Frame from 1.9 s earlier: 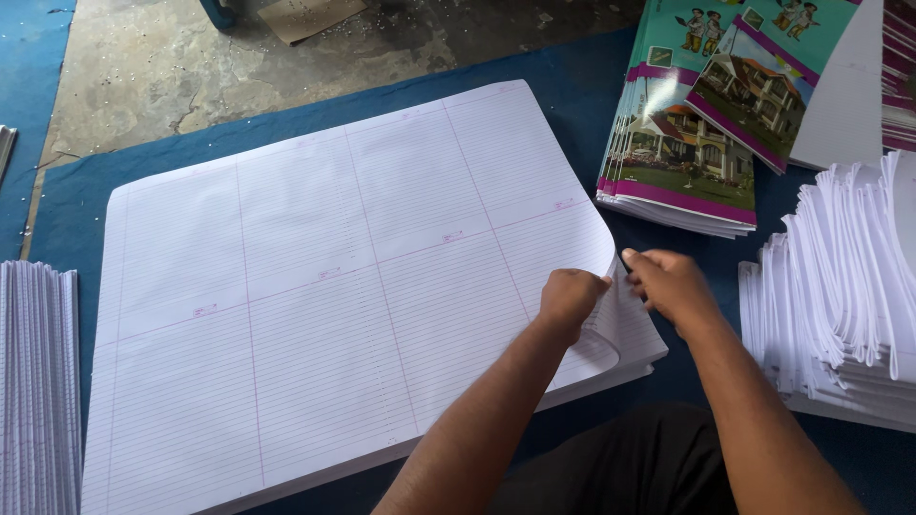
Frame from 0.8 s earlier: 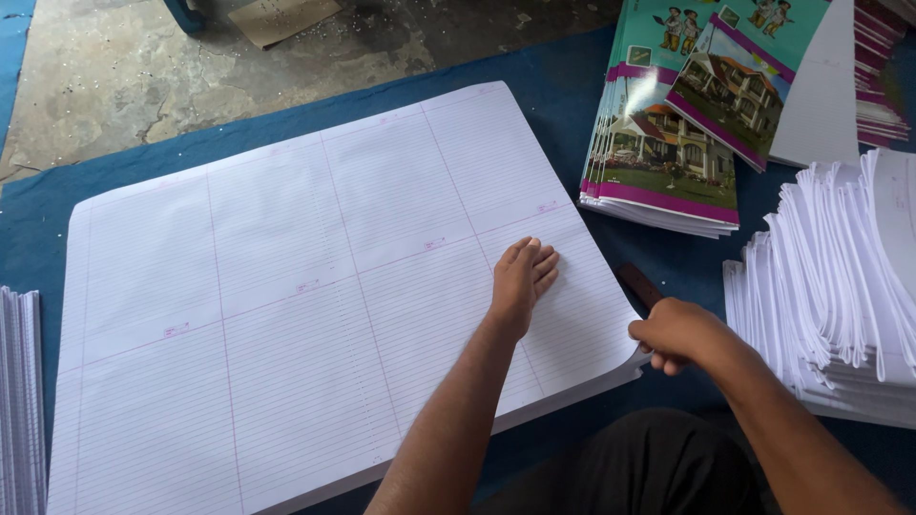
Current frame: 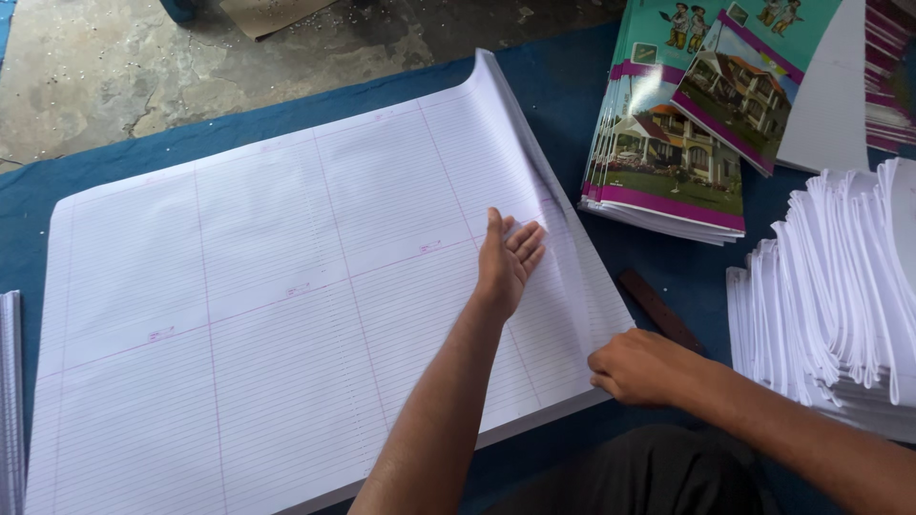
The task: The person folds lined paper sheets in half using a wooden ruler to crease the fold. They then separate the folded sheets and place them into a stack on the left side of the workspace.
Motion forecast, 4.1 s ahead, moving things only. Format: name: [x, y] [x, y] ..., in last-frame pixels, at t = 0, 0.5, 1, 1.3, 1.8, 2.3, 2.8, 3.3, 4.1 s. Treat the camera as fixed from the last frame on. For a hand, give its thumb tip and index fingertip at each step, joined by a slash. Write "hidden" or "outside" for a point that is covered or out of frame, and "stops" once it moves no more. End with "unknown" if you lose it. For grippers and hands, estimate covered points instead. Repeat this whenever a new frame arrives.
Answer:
left hand: [491, 215]/[511, 222] [454, 208]/[484, 211] [463, 206]/[486, 211] [508, 202]/[494, 209] [516, 210]/[492, 210] [526, 230]/[508, 198] [532, 214]/[520, 211] [526, 216]/[524, 211] [524, 236]/[520, 206]
right hand: [596, 382]/[615, 387] [614, 385]/[633, 388] [614, 390]/[642, 392] [612, 389]/[635, 393] [610, 389]/[630, 390] stops

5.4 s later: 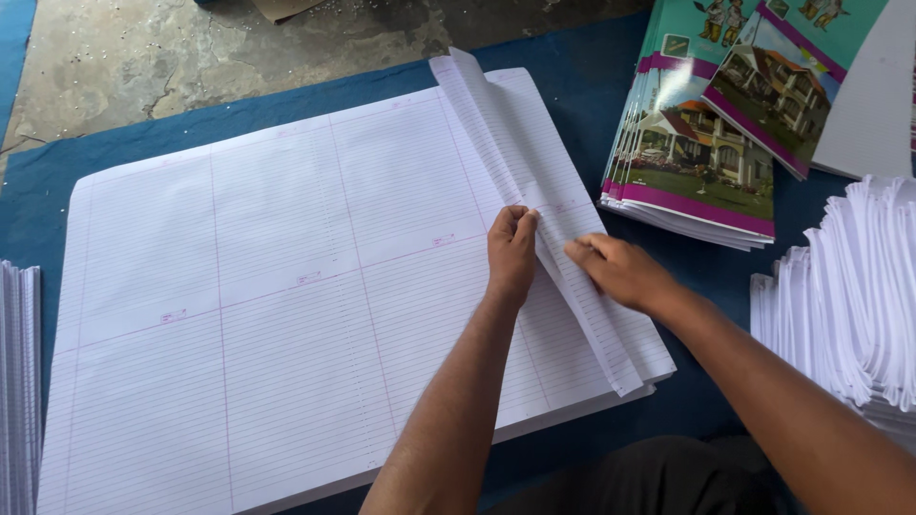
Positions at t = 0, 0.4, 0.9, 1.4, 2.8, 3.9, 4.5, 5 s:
bunch of lined paper sheets: [353, 272] [358, 271] [357, 267] [352, 273] [251, 296] [219, 306] [222, 304] [215, 309]
left hand: [531, 210]/[538, 220] [520, 206]/[493, 195] [533, 201]/[539, 205] [504, 208]/[502, 217] [120, 328]/[116, 335] [77, 345]/[56, 342] [77, 347]/[77, 346] [182, 313]/[188, 296]
right hand: [566, 246]/[577, 251] [593, 205]/[583, 223] [593, 238]/[605, 248] [494, 244]/[520, 240] [322, 313]/[341, 240] [302, 280]/[326, 235] [310, 285]/[326, 231] [308, 295]/[316, 253]

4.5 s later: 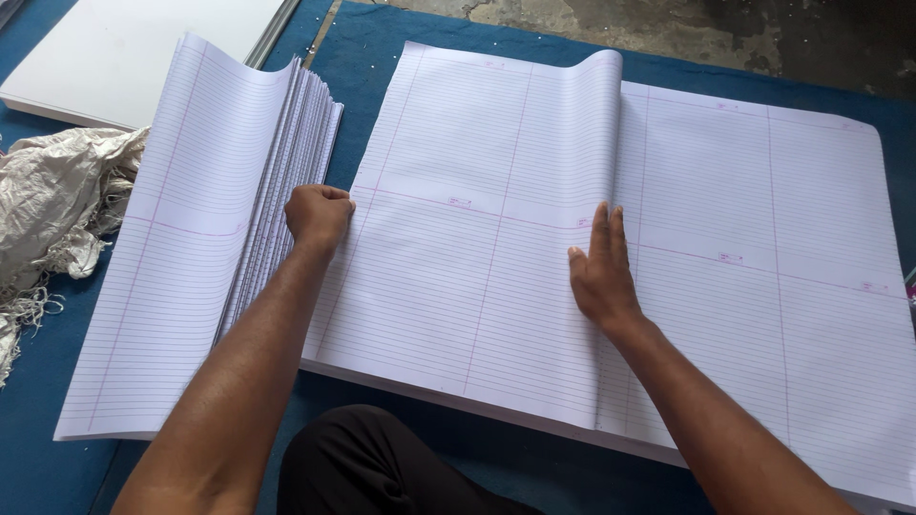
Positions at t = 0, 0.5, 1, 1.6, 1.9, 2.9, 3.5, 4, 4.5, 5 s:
dark wooden ruler: outside outside outside outside outside [856, 343] [619, 315] [645, 267] [641, 167] [644, 107]
left hand: [350, 204]/[348, 203] [451, 217]/[460, 204] [516, 251]/[524, 224] [503, 259]/[522, 218] [509, 268]/[523, 216] [512, 269]/[526, 214] [513, 265]/[526, 216] [516, 268]/[533, 213] [516, 260]/[536, 215] [505, 243]/[532, 210]
right hand: [570, 245]/[606, 202] [562, 254]/[581, 218] [556, 257]/[589, 212] [774, 331]/[774, 308] [899, 404]/[914, 392] [828, 337]/[817, 300] [593, 311]/[559, 287] [619, 271]/[597, 243] [621, 174]/[610, 146] [626, 117]/[633, 84]

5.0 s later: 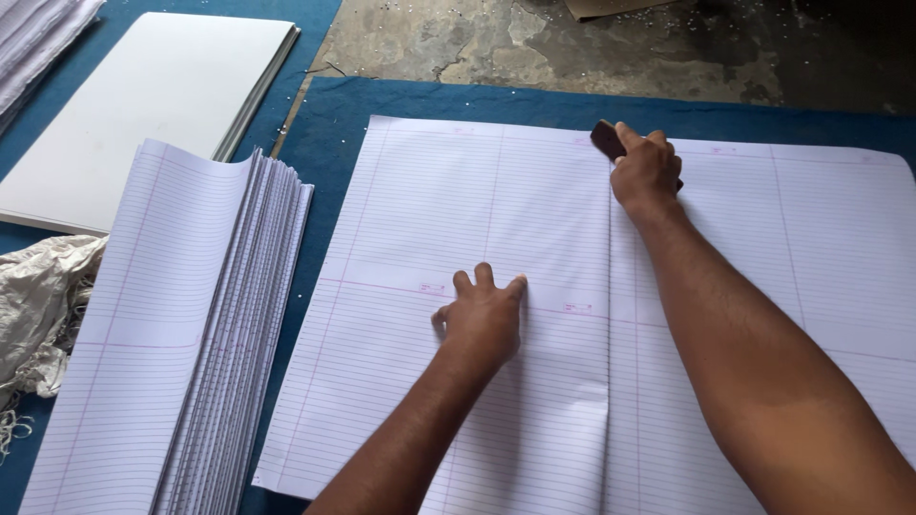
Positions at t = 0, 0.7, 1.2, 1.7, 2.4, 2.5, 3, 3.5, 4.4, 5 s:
dark wooden ruler: [637, 157] [634, 220] [627, 328] [621, 458] [637, 501] [663, 443] [807, 411] [817, 405] stops
bunch of lined paper sheets: [461, 298] [458, 304] [457, 300] [450, 302] [454, 302] [455, 302] [454, 302] [457, 305] [535, 317] [546, 325]
left hand: [495, 323]/[523, 280] [487, 327]/[521, 279] [486, 327]/[522, 284] [484, 335]/[513, 283] [482, 335]/[515, 282] [482, 336]/[515, 283] [483, 336]/[515, 283] [497, 334]/[489, 302] [392, 314]/[362, 303] [440, 313]/[427, 311]
right hand: [620, 161]/[623, 125] [616, 225]/[602, 191] [606, 327]/[583, 289] [601, 451]/[564, 425] [620, 490]/[579, 450] [648, 439]/[622, 388] [781, 396]/[783, 367] [610, 332]/[632, 309] [684, 309]/[686, 325] [685, 299]/[670, 287]

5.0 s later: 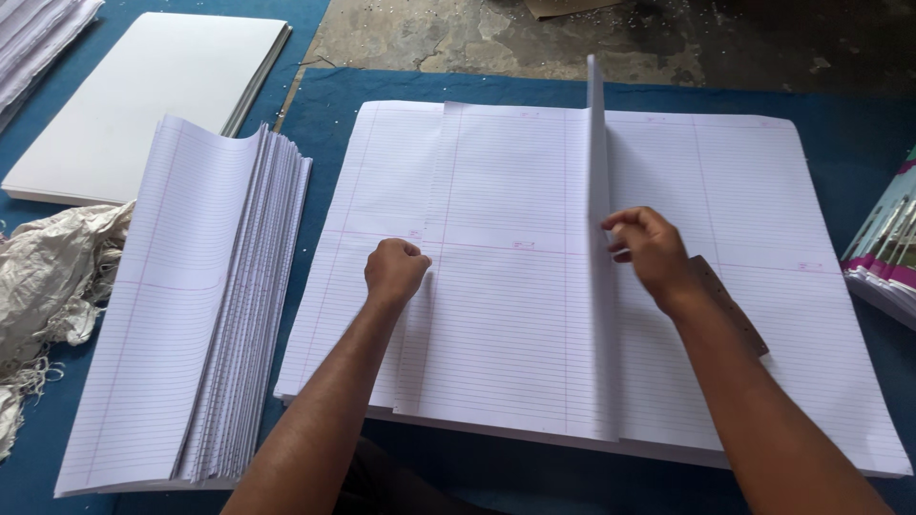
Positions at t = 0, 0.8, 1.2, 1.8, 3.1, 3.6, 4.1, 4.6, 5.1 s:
bunch of lined paper sheets: [515, 260] [500, 253] [482, 248] [488, 251] stops
left hand: [428, 261]/[418, 261] [424, 265]/[421, 256] [442, 263]/[422, 254] [440, 267]/[424, 256] [428, 264]/[424, 252] [430, 263]/[423, 252] [430, 255]/[426, 255] [431, 253]/[425, 255] [431, 247]/[430, 242]
right hand: [618, 225]/[609, 220] [532, 255]/[546, 210] [502, 253]/[520, 208] [510, 255]/[535, 207] [502, 260]/[523, 210] [504, 260]/[530, 208] [498, 260]/[529, 211] stops

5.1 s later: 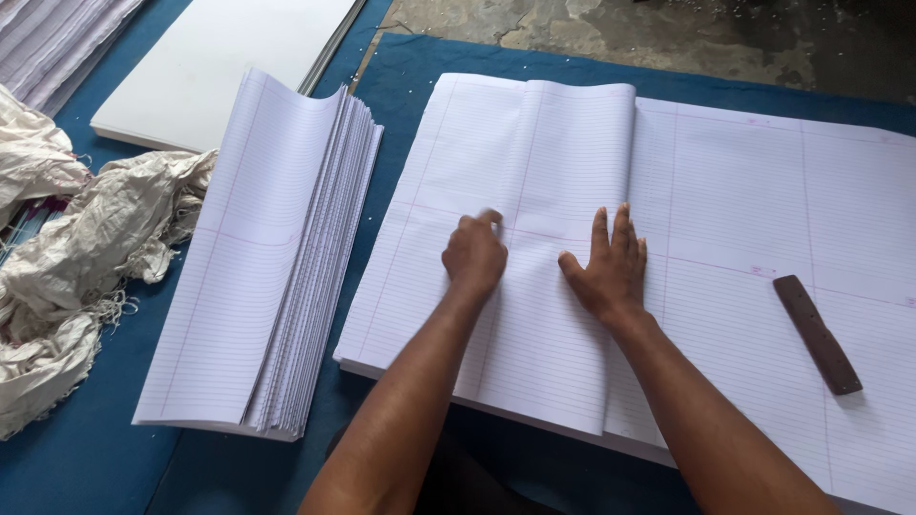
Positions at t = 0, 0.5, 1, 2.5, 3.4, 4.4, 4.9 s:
dark wooden ruler: [817, 335] [817, 335] [813, 338] [632, 226] [648, 109] [638, 173] [636, 264]
left hand: [497, 235]/[496, 230] [517, 257]/[514, 252] [536, 301]/[549, 225] [531, 300]/[553, 217] [534, 299]/[557, 213] [530, 298]/[550, 215] [531, 298]/[526, 238]
right hand: [562, 255]/[606, 210] [702, 249]/[712, 221] [785, 334]/[812, 317] [610, 240]/[604, 211] [630, 123]/[640, 95] [614, 189]/[617, 160] [605, 266]/[600, 235]

